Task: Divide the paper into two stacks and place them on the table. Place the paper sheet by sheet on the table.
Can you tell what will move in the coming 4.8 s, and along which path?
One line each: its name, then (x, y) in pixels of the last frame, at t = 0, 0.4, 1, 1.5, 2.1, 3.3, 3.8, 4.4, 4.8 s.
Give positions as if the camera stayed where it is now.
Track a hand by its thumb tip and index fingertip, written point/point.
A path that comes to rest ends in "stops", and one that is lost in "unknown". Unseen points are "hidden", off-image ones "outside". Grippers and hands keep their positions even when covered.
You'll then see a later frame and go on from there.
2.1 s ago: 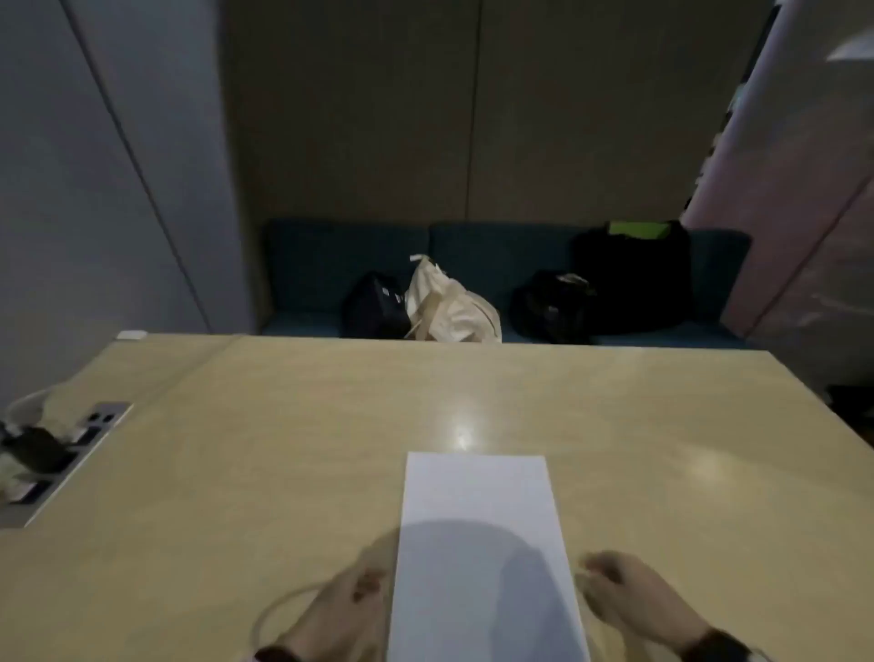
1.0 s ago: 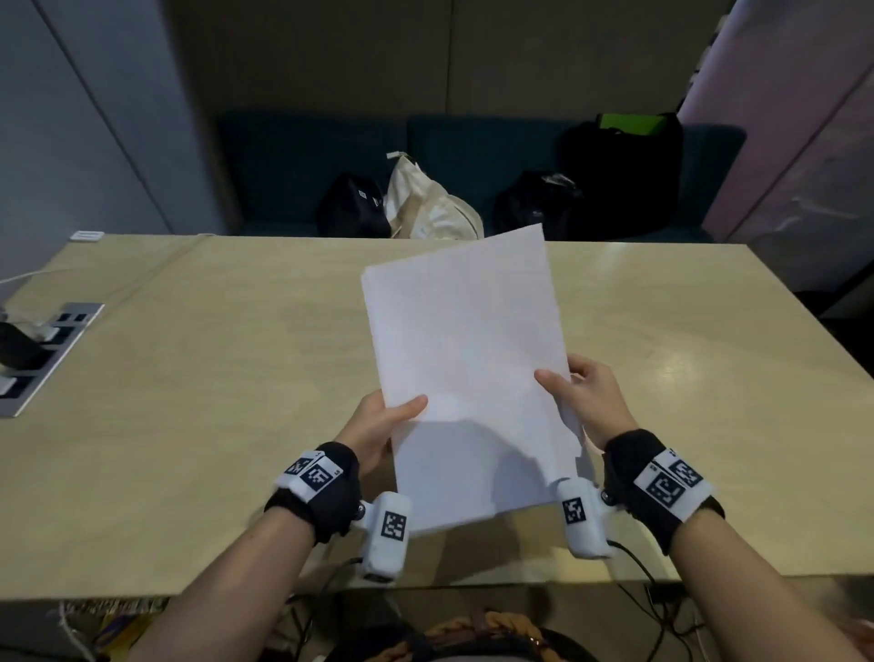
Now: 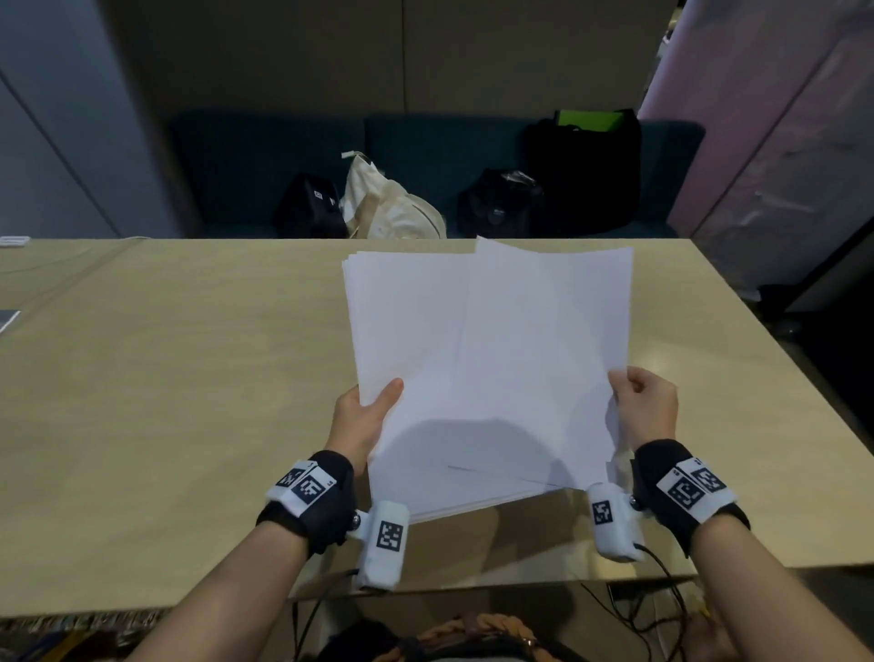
stack of white paper: (457, 385) (442, 371) (514, 391) (537, 393) (556, 403) (543, 400) (465, 377) (398, 359) (428, 376)
white paper sheet: (544, 366) (656, 419) (716, 440) (760, 432) (779, 441) (788, 441) stops
white paper sheet: hidden hidden hidden hidden hidden (582, 390) (612, 396) (601, 442) (611, 450)
left hand: (398, 381)/(396, 378) (399, 384)/(392, 380) (472, 393)/(465, 387) (496, 392)/(488, 386) (516, 402)/(509, 395) (511, 394)/(497, 388) (437, 385)/(426, 382) (372, 377)/(363, 377) (396, 389)/(385, 387)
right hand: (615, 369)/(606, 374) (742, 417)/(733, 422) (667, 457)/(676, 428) (710, 448)/(721, 415) (730, 457)/(738, 425) (643, 411)/(654, 408) (687, 418)/(678, 430) (682, 456)/(688, 453) (589, 467)/(595, 436)

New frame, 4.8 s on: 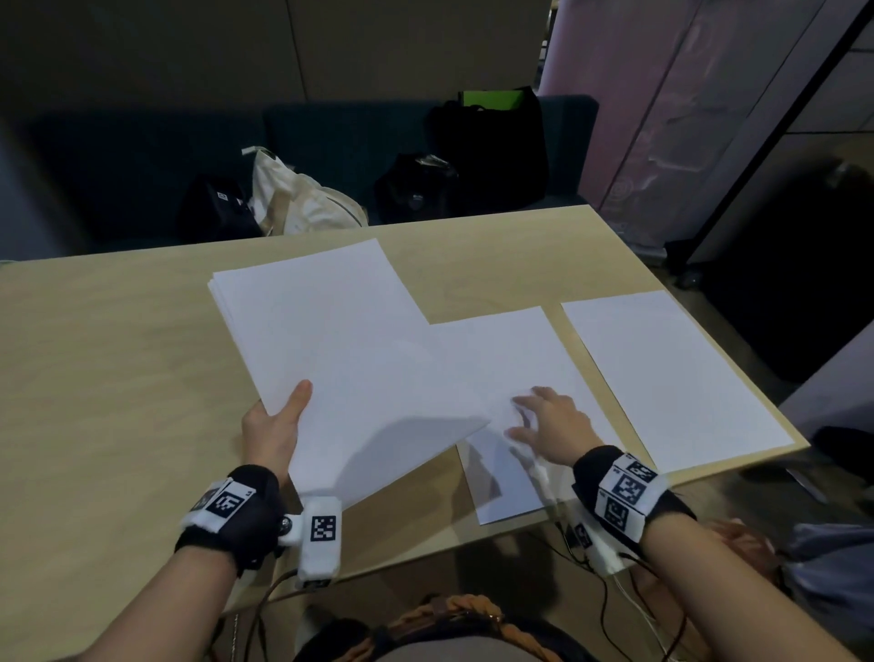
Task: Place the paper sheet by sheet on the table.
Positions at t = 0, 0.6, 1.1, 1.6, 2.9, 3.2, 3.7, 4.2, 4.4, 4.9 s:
stack of white paper: (344, 366) (355, 370) (359, 369) (373, 366) (403, 286) (428, 278) (442, 277) (440, 279) (437, 284) (416, 283)
white paper sheet: (522, 407) (533, 405) (537, 408) (539, 419) stops
white paper sheet: hidden hidden hidden hidden hidden hidden hidden hidden (453, 267) (508, 243)
left hand: (309, 383)/(300, 383) (319, 385)/(311, 386) (321, 382)/(314, 383) (330, 378)/(324, 378) (368, 300)/(362, 295) (392, 291)/(388, 288) (403, 285)/(399, 287) (403, 288)/(399, 290) (402, 287)/(397, 291) (391, 286)/(387, 287)
right hand: (509, 427)/(515, 398) (517, 438)/(523, 394) (518, 443)/(524, 399) (520, 403)/(525, 387) (515, 297)/(515, 308) (540, 283)/(540, 284) (553, 281)/(554, 285) (552, 288)/(554, 288) (563, 277)/(558, 281) (613, 239)/(607, 249)

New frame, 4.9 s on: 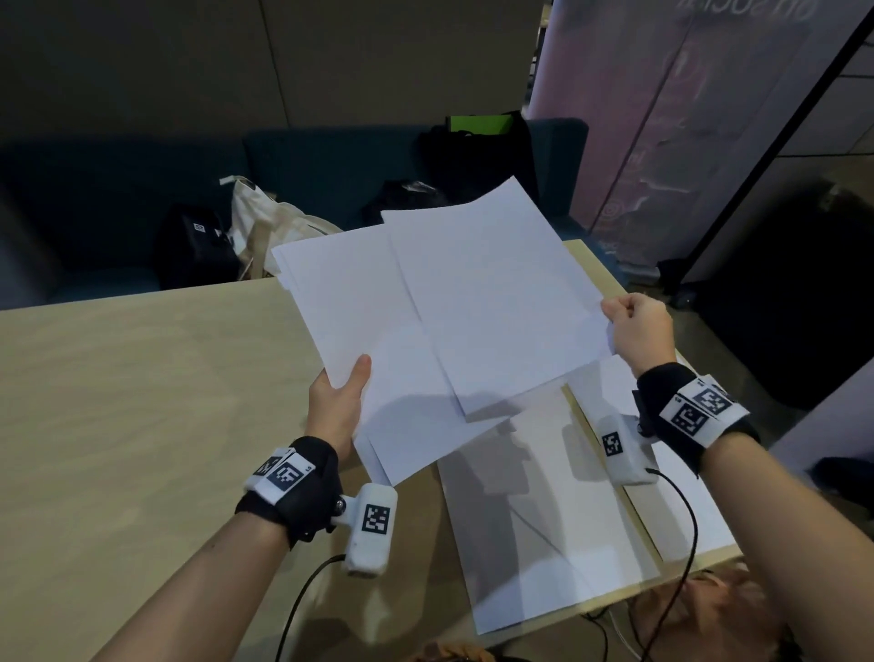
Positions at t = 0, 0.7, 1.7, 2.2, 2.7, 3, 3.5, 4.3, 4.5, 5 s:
stack of white paper: (393, 349) (403, 333) (400, 338) (404, 333) (400, 335) (391, 327) (352, 301) (379, 314) (376, 319) (388, 321)
white paper sheet: (494, 300) (469, 283) (437, 305) (441, 308) (450, 267) (506, 225) (554, 291) (547, 288) (540, 279) (566, 283)
left hand: (365, 357)/(362, 353) (376, 338)/(367, 338) (377, 352)/(362, 344) (379, 349)/(364, 341) (377, 350)/(360, 341) (369, 349)/(351, 340) (334, 335)/(312, 331) (357, 342)/(337, 337) (352, 346)/(330, 342) (365, 348)/(343, 341)
right hand: (608, 300)/(601, 310) (570, 278)/(571, 302) (545, 302)/(540, 300) (526, 311)/(534, 294) (547, 287)/(549, 287) (593, 259)/(598, 253) (633, 289)/(625, 281) (528, 334)/(526, 343) (536, 327)/(532, 334) (566, 332)/(560, 328)

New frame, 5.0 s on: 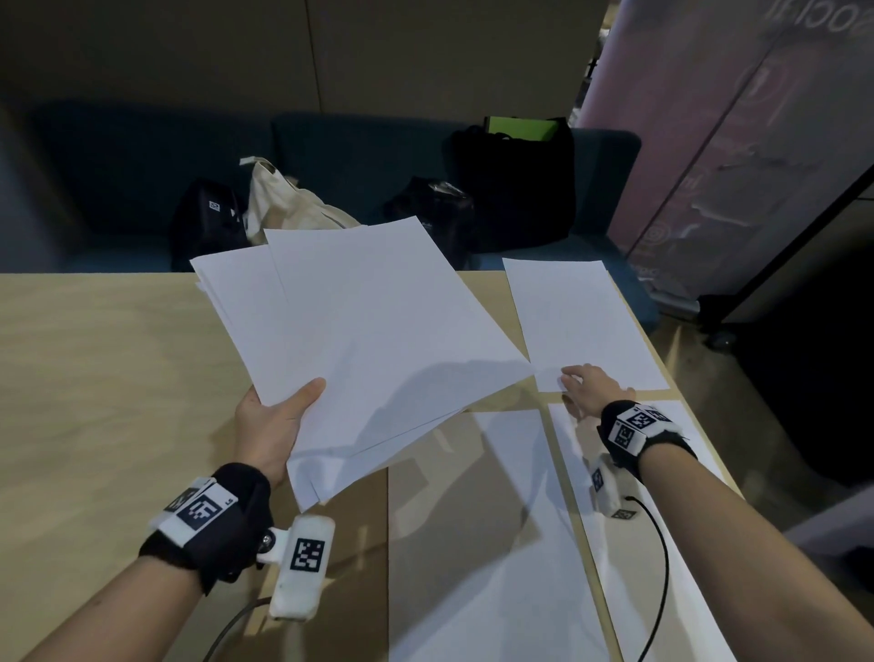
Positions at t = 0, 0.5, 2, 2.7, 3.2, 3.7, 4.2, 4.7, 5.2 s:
stack of white paper: (355, 349) (358, 352) (364, 361) (234, 371) (218, 360) (225, 366) (232, 371) (233, 371) (247, 388)
white paper sheet: (486, 538) (486, 538) (486, 538) (486, 538) (486, 538) (486, 538) (486, 538) (486, 538) (461, 561)
white paper sheet: hidden hidden (407, 344) (470, 299) (445, 331) (454, 322) stops
left hand: (321, 379)/(303, 365) (323, 382)/(304, 369) (327, 389)/(313, 371) (217, 400)/(199, 389) (201, 390)/(185, 383) (208, 399)/(194, 390) (214, 403)/(198, 394) (216, 403)/(202, 394) (224, 420)/(212, 405)
right hand: (568, 380)/(564, 372) (575, 380)/(568, 375) (474, 359)/(476, 367) (529, 335)/(524, 338) (500, 353)/(513, 341) (449, 374)/(447, 369) (454, 378)/(451, 372) (450, 379)/(454, 359) (441, 500)/(467, 464)

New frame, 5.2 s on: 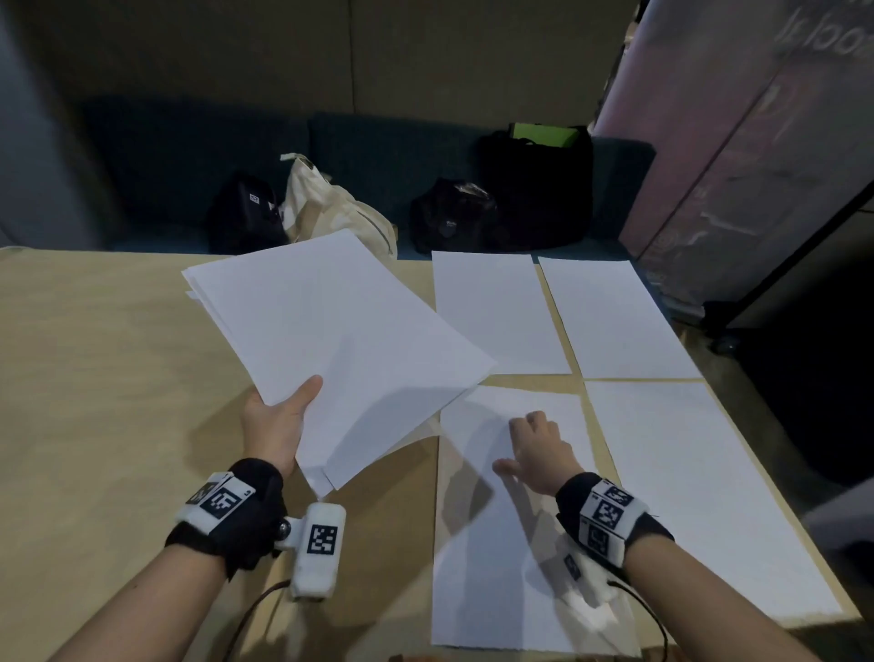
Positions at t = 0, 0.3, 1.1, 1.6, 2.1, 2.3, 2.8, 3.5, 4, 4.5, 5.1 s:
stack of white paper: (335, 349) (324, 361) (315, 363) (314, 356) (287, 357) (285, 362) (247, 378) (200, 359) (191, 358) (183, 361) (105, 348)
white paper sheet: (522, 505) (538, 502) (536, 496) stops
white paper sheet: hidden hidden hidden hidden hidden hidden hidden (209, 357) (204, 355) (190, 355) (293, 280)
left hand: (318, 375)/(302, 364) (311, 392)/(294, 379) (302, 391)/(284, 378) (301, 385)/(283, 372) (269, 387)/(254, 370) (258, 391)/(245, 375) (202, 403)/(195, 383) (141, 375)/(146, 366) (138, 381)/(132, 375) (135, 382)/(133, 375) (65, 371)/(72, 368)
right hand: (493, 461)/(514, 432) (503, 459)/(514, 417) (504, 455)/(517, 414) (503, 456)/(518, 415) (480, 420)/(493, 397) (451, 376)/(450, 381) (361, 405)/(379, 388) (351, 365)/(343, 388) (333, 355)/(343, 343) (327, 363)/(332, 355) (383, 329)/(388, 326)

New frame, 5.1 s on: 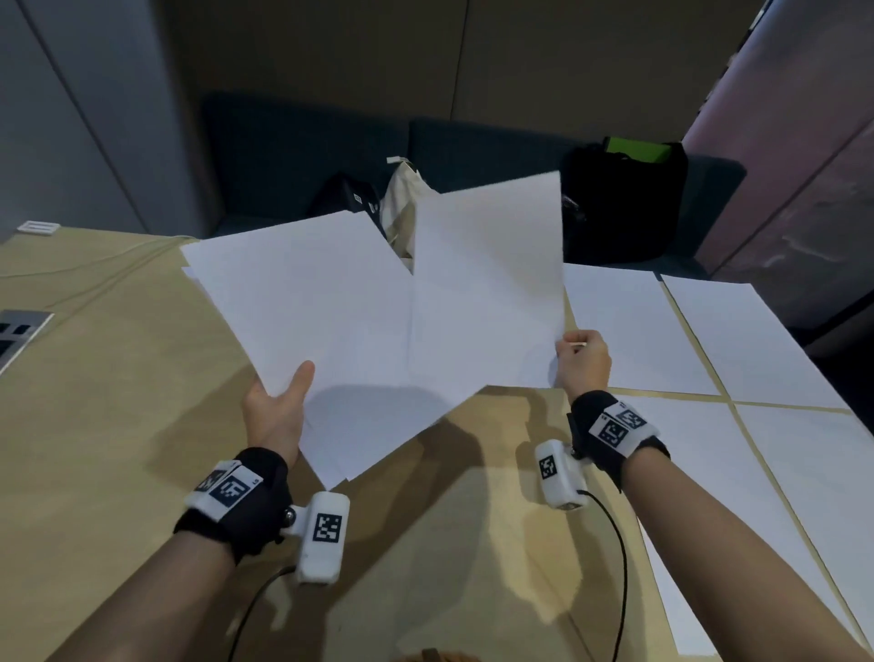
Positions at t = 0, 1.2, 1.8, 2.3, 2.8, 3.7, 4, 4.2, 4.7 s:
stack of white paper: (332, 341) (302, 341) (313, 344) (310, 345) (325, 346) (366, 361) (300, 344) (273, 339) (298, 393)
white paper sheet: (488, 287) (499, 317) (510, 320) stops
white paper sheet: hidden hidden hidden hidden hidden (434, 367) (494, 435) (520, 475) (531, 530)
left hand: (308, 361)/(299, 357) (277, 366)/(265, 360) (288, 369)/(279, 364) (282, 370)/(272, 364) (294, 371)/(284, 362) (332, 378)/(324, 368) (298, 379)/(285, 368) (264, 387)/(242, 374) (286, 431)/(265, 416)
right hand: (565, 339)/(565, 336) (504, 376)/(500, 357) (517, 377)/(511, 361) (516, 376)/(512, 359) (507, 369)/(506, 355) (512, 395)/(545, 413) (571, 465)/(595, 490) (598, 510)/(599, 530) (625, 570)/(637, 574)

